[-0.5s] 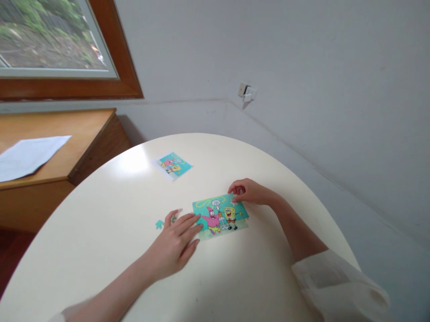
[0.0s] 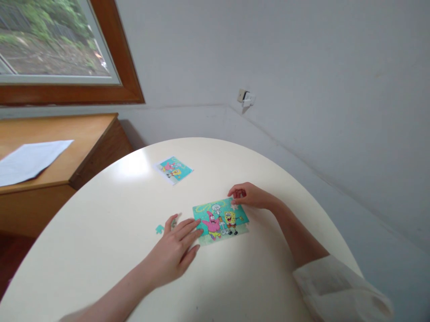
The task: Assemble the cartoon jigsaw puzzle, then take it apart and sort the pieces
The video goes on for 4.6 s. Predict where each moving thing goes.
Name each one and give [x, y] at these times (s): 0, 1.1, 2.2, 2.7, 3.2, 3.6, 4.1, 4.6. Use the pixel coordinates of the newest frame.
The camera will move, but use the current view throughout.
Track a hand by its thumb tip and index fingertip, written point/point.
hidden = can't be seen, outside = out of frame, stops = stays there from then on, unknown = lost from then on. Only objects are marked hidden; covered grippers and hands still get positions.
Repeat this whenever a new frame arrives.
left hand: [193, 244]/[206, 232] [194, 243]/[206, 232] [164, 212]/[169, 211] [161, 218]/[161, 219] [156, 234]/[159, 231] stops
right hand: [232, 203]/[230, 199] [232, 199]/[235, 197] [238, 190]/[242, 191] [238, 191]/[242, 191] [238, 190]/[242, 191] [237, 190]/[241, 190] [236, 199]/[240, 194] [234, 202]/[238, 197]

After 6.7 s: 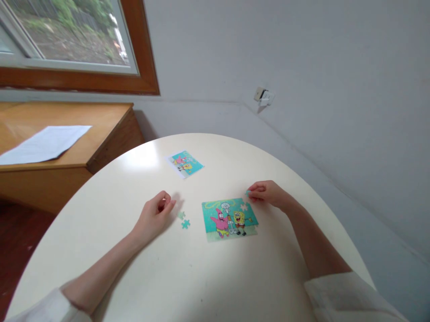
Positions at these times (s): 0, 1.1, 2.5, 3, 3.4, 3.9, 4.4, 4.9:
left hand: [176, 201]/[167, 209] [176, 203]/[168, 211] [177, 203]/[168, 211] [177, 204]/[168, 211] [177, 203]/[168, 211] [177, 203]/[168, 211] [178, 205]/[172, 212] [182, 227]/[188, 222]

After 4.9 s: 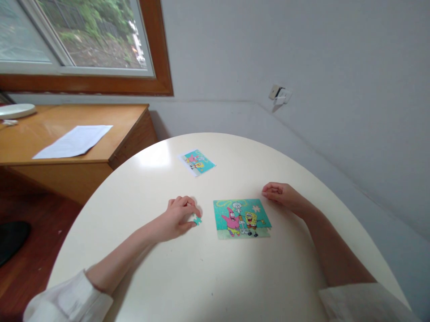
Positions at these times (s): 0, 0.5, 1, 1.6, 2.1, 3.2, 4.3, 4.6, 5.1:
teal knobbed puzzle piece: [198, 220] [199, 221] [198, 221] [200, 223] [203, 227] [220, 211] [257, 206] stops
left hand: [193, 223]/[199, 219] [193, 224]/[198, 220] [193, 225]/[197, 220] [194, 227]/[197, 223] [204, 227]/[197, 226] [200, 215]/[192, 219] stops
right hand: [261, 194]/[264, 196] [261, 194]/[265, 196] [261, 194]/[265, 195] [261, 193]/[264, 195] [262, 190]/[265, 193] [224, 211]/[217, 210] [258, 207]/[256, 208] stops

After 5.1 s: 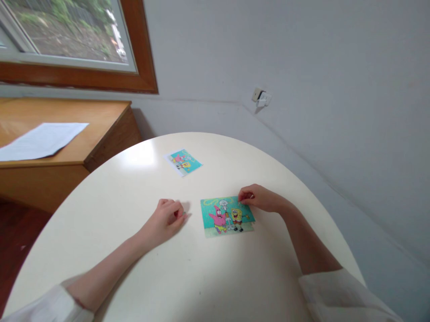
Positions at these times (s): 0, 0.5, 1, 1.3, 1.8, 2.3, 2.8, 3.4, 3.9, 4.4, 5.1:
pale green puzzle piece: hidden hidden hidden hidden hidden hidden [182, 213] [182, 213] [186, 214] [203, 239] [229, 237]
left hand: [186, 214]/[176, 222] [186, 214]/[176, 222] [186, 214]/[176, 223] [186, 215]/[176, 223] [186, 215]/[176, 223] [185, 213]/[176, 222] [174, 201]/[170, 209] [177, 216]/[180, 210] [183, 216]/[185, 218] [208, 246]/[195, 233] [212, 249]/[199, 242]
right hand: [242, 203]/[241, 205] [242, 204]/[240, 205] [243, 204]/[244, 201] [243, 204]/[246, 200] [244, 204]/[247, 200] [241, 201]/[251, 197] [244, 206]/[251, 201] [243, 205]/[252, 201] [240, 197]/[249, 196] [205, 243]/[198, 235] [228, 241]/[229, 240]

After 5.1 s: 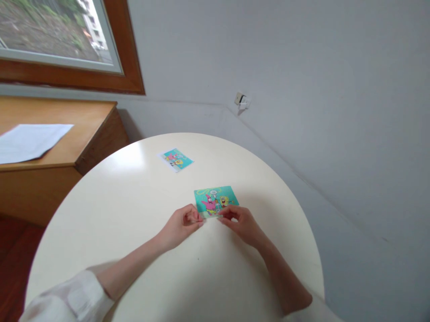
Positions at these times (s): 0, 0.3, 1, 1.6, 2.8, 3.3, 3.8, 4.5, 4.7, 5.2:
SpongeBob jigsaw puzzle: [216, 202] [216, 202] [216, 202] [216, 202] [216, 202] [216, 202] [216, 202] [212, 185] [207, 181] [205, 181]
pale green puzzle piece: [219, 216] [242, 201] [241, 196] [238, 196] [236, 197] [234, 195] hidden hidden hidden hidden
left hand: [207, 224]/[196, 221] [203, 223]/[206, 221] [204, 224]/[213, 209] [203, 221]/[212, 207] [203, 217]/[210, 207] [203, 216]/[210, 206] [199, 210]/[204, 202] [192, 203]/[196, 196] [191, 200]/[193, 192] [195, 226]/[195, 200]
right hand: [219, 218]/[219, 218] [240, 199]/[241, 197] [238, 195]/[240, 196] [237, 195]/[238, 197] [237, 196]/[237, 198] [236, 196]/[235, 192] [239, 192]/[236, 192] [229, 195]/[223, 188] [225, 195]/[222, 182] [221, 211]/[217, 192]

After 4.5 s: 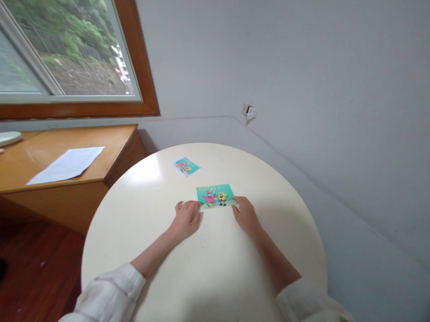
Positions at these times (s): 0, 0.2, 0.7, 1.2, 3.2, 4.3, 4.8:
SpongeBob jigsaw puzzle: [216, 196] [211, 192] [210, 192] stops
left hand: [198, 213]/[202, 207] [197, 210]/[199, 202] [201, 236]/[201, 210] [202, 245]/[202, 219] [183, 181]/[187, 183] [186, 185]/[197, 184] [186, 183]/[200, 182]
right hand: [235, 205]/[230, 198] [231, 205]/[228, 192] [226, 221]/[222, 202] [224, 236]/[218, 218] [226, 191]/[227, 183] [225, 193]/[225, 185] [225, 193]/[224, 186]

